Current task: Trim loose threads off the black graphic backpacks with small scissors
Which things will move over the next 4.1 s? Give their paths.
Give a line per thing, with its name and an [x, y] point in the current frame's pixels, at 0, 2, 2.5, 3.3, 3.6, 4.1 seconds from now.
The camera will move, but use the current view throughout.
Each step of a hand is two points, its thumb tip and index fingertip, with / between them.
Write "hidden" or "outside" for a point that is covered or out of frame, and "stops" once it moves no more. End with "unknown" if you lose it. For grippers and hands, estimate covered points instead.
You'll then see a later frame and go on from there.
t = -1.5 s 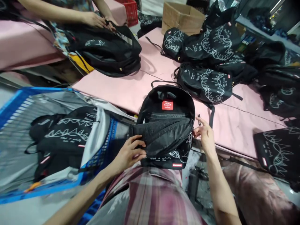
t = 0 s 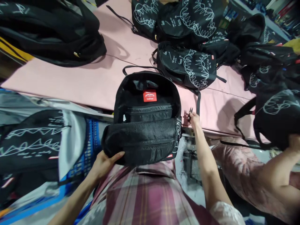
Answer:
black backpack with white scribble graphics: [145, 119] [147, 132] [133, 139] [134, 122] [137, 124] [168, 124]
small black thread scissors: [189, 115] [189, 124] [174, 131] [178, 130] [181, 133] [201, 131]
left hand: [125, 152]/[122, 148] [113, 123]/[115, 122] [155, 129]/[158, 127] [161, 135]/[162, 134] [158, 105]/[155, 108] [143, 122]/[145, 116]
right hand: [190, 111]/[189, 113] [183, 124]/[184, 123] [169, 131]/[169, 134] [175, 133]/[177, 133] [178, 133]/[179, 135] [199, 130]/[198, 127]

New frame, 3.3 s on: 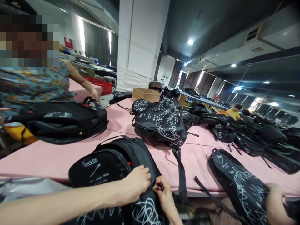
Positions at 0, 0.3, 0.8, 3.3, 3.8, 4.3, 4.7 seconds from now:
black backpack with white scribble graphics: [120, 182] [123, 182] [150, 185] hidden [110, 214] [116, 202] [116, 200]
small black thread scissors: [159, 186] [162, 188] [184, 186] hidden outside hidden hidden
left hand: [142, 192]/[143, 191] [142, 160]/[139, 163] [125, 186]/[128, 180] unknown
right hand: [157, 190]/[158, 188] [159, 189]/[160, 191] [181, 185]/[181, 182] unknown

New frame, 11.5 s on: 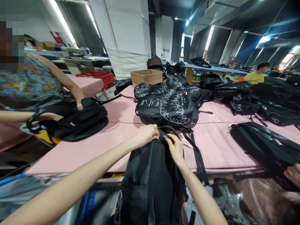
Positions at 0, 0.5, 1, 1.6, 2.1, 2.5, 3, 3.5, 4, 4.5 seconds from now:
black backpack with white scribble graphics: [153, 180] [153, 177] [153, 181] [147, 184] [146, 172] [142, 167] [147, 168] [142, 163] [137, 164] [122, 184]
small black thread scissors: [169, 139] [163, 137] [170, 141] [195, 180] [178, 147] [189, 156] [184, 140] [195, 125] [188, 123] [183, 117]
left hand: [158, 136]/[158, 137] [158, 131]/[157, 134] [145, 130]/[144, 132] [127, 148]/[127, 131] [138, 168]/[140, 162] [137, 167]/[139, 166] [145, 180]/[141, 185] unknown
right hand: [168, 138]/[167, 135] [161, 138]/[160, 136] [167, 141]/[166, 138] [169, 185]/[178, 169] [174, 139]/[169, 142] [179, 155]/[179, 147] [185, 141]/[180, 138] [191, 122]/[190, 123] [190, 123]/[185, 122] [162, 116]/[159, 118]

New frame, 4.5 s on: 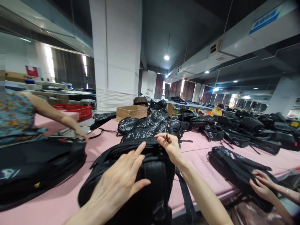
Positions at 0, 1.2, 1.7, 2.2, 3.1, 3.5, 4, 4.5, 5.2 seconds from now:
black backpack with white scribble graphics: [134, 181] [124, 200] [124, 190] [129, 185] [128, 191] [128, 191] [126, 193] [129, 188] [127, 194]
small black thread scissors: [167, 138] [148, 138] [170, 170] [168, 163] [167, 167] [168, 169] [168, 170] [168, 168] [126, 158]
left hand: [147, 176]/[144, 161] [141, 197]/[135, 187] [151, 149]/[134, 160] unknown
right hand: [157, 138]/[154, 140] [138, 138]/[147, 144] [158, 178]/[163, 190] [156, 164]/[162, 171] [157, 169]/[164, 175] [157, 170]/[166, 176] [158, 172]/[167, 177] [158, 170]/[162, 175] [132, 155]/[128, 152]

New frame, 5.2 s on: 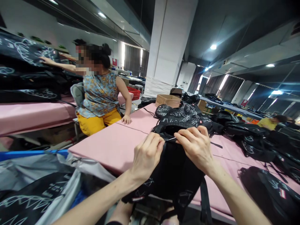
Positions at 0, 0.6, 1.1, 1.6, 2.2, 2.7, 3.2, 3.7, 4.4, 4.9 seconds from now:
black backpack with white scribble graphics: [171, 167] [172, 167] [170, 168] [166, 207] [154, 188] [152, 187] [147, 188] [146, 188] [146, 190] [149, 189]
small black thread scissors: [172, 139] [168, 139] [210, 199] [222, 163] [182, 188] [153, 169] [148, 166] [142, 169] [162, 178] [163, 175]
left hand: [162, 141]/[162, 145] [161, 141]/[164, 145] [148, 163]/[151, 166] [168, 139]/[175, 146] [145, 169]/[153, 178] [144, 164]/[145, 175] [143, 161]/[145, 170] [145, 160]/[146, 172] [145, 179]/[151, 170] [150, 178]/[153, 170]
right hand: [178, 138]/[175, 135] [173, 137]/[172, 142] [201, 189]/[202, 180] [205, 158]/[203, 163] [177, 183]/[178, 185] [156, 170]/[155, 167] [149, 166]/[149, 164] [145, 171]/[144, 169] [159, 176]/[161, 174] [160, 173]/[161, 173]

